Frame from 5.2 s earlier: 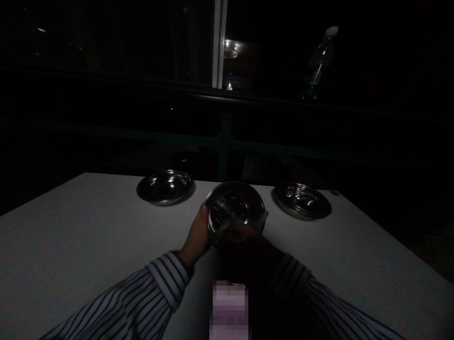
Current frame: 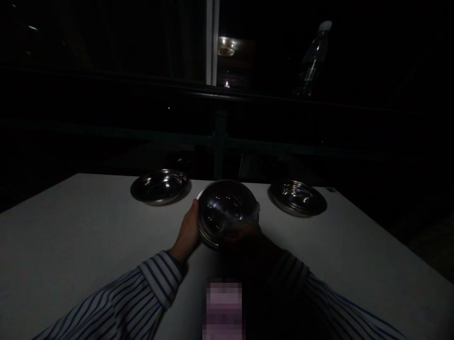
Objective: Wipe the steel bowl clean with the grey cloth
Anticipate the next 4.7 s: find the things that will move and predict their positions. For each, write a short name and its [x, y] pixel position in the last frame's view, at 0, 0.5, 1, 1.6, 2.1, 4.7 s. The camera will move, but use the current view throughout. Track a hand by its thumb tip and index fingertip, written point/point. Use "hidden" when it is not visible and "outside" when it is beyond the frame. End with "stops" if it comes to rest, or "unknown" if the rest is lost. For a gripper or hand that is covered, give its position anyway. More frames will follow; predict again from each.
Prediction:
grey cloth: hidden [230, 224] [234, 226] [222, 227] [228, 231] [246, 225]

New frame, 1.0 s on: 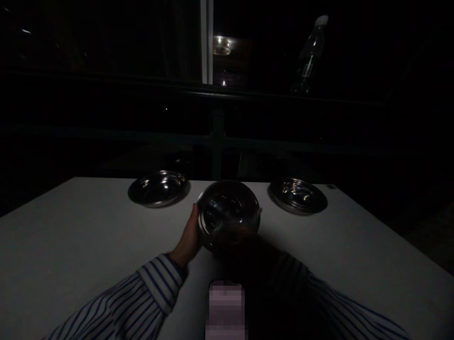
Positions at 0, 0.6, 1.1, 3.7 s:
grey cloth: [234, 227] [222, 228] [228, 232] [246, 225]
right hand: [224, 245]/[216, 245] [213, 255]/[209, 236] [215, 257]/[211, 240] [229, 253]/[223, 245]

